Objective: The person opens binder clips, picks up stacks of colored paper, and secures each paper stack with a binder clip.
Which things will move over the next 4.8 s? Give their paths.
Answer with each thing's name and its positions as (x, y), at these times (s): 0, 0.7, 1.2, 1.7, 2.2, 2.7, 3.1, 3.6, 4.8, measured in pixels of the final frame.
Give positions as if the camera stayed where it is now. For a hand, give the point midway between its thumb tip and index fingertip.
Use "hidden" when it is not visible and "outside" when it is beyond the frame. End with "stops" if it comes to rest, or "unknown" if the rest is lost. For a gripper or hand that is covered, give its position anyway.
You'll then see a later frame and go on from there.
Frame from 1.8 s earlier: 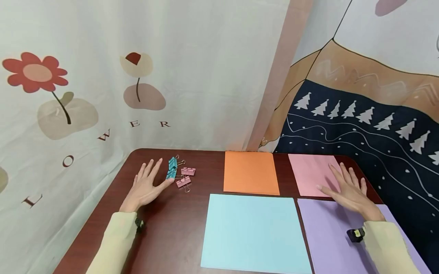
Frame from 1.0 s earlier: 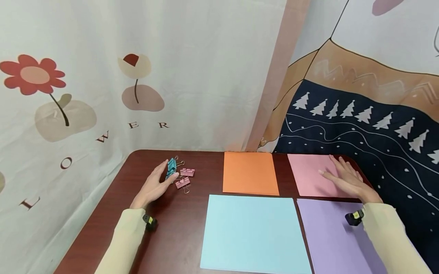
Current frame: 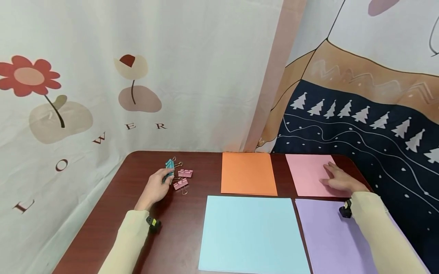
teal binder clip: (168, 175) (169, 180) (165, 186) (166, 183) (173, 179) (179, 177) (184, 174) (189, 171) (194, 171)
left hand: (167, 172) (166, 174) (162, 178) (160, 176) (162, 170) (167, 169) (169, 166) (174, 166) (179, 165)
right hand: (317, 173) (318, 173) (318, 173) (318, 173) (318, 173) (318, 173) (318, 173) (318, 173) (330, 179)

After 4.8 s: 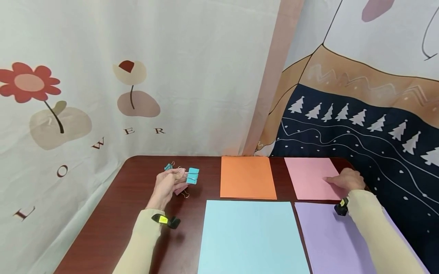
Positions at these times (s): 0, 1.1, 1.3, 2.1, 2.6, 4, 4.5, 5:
teal binder clip: (193, 176) (196, 176) (196, 176) (202, 173) (206, 172) (225, 167) (231, 167) (238, 167)
pink paper stack: (314, 178) (315, 178) (315, 177) (319, 173) (320, 170) (307, 167) (300, 167) (293, 168)
left hand: (177, 170) (181, 170) (181, 169) (187, 168) (192, 166) (211, 161) (217, 162) (224, 163)
right hand: (330, 183) (330, 180) (331, 181) (334, 169) (336, 167) (323, 165) (316, 166) (308, 166)

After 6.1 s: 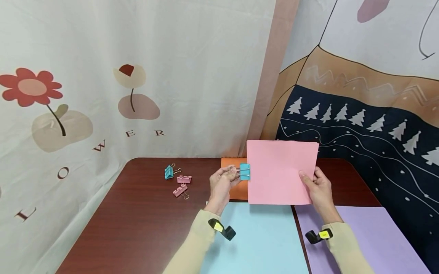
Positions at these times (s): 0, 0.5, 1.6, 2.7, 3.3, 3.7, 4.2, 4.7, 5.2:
teal binder clip: (245, 172) (245, 171) (264, 168) (287, 170) (293, 172) stops
pink paper stack: (281, 173) (278, 173) (297, 169) (318, 172) (321, 175) (321, 179) stops
left hand: (230, 168) (231, 167) (251, 167) (270, 167) (280, 171) (283, 173) (284, 173) (283, 173) (277, 159)
right hand: (296, 170) (293, 172) (313, 165) (334, 167) (339, 171) (339, 175) (339, 178) (340, 179) (340, 171)

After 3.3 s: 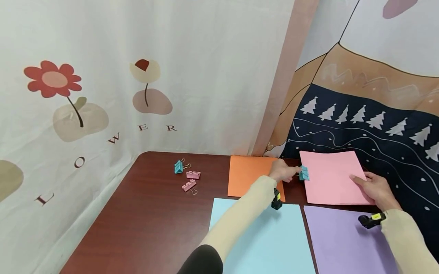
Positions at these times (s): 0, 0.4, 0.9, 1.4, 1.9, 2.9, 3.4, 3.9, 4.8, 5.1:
left hand: (290, 171) (293, 173) (294, 174) (293, 174) (288, 159) (232, 145) (204, 150) (187, 163) (187, 184) (187, 185)
right hand: (353, 175) (353, 179) (353, 182) (353, 183) (354, 174) (361, 187) (370, 204) (374, 225) (372, 231) (374, 231)

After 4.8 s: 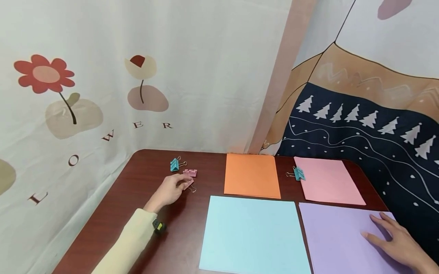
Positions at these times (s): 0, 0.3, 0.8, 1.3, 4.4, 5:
pink binder clip: (188, 183) (189, 185) (186, 193) (185, 195) (193, 177) (198, 173)
left hand: (183, 182) (183, 183) (184, 192) (181, 192) (181, 174) (186, 169)
right hand: (364, 226) (365, 226) (370, 228) (384, 232) unknown

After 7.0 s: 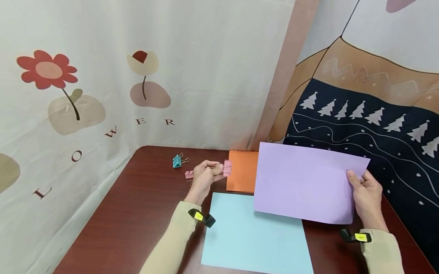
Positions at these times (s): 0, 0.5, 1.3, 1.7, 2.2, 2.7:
pink binder clip: (227, 168) (232, 173) (238, 176) (240, 177) (242, 174) (254, 175)
purple paper stack: (308, 183) (299, 183) (291, 184) (289, 184) (288, 182) (304, 183)
left hand: (215, 165) (220, 169) (225, 173) (227, 174) (231, 171) (242, 172)
right hand: (344, 168) (334, 168) (326, 169) (322, 169) (323, 169) (334, 167)

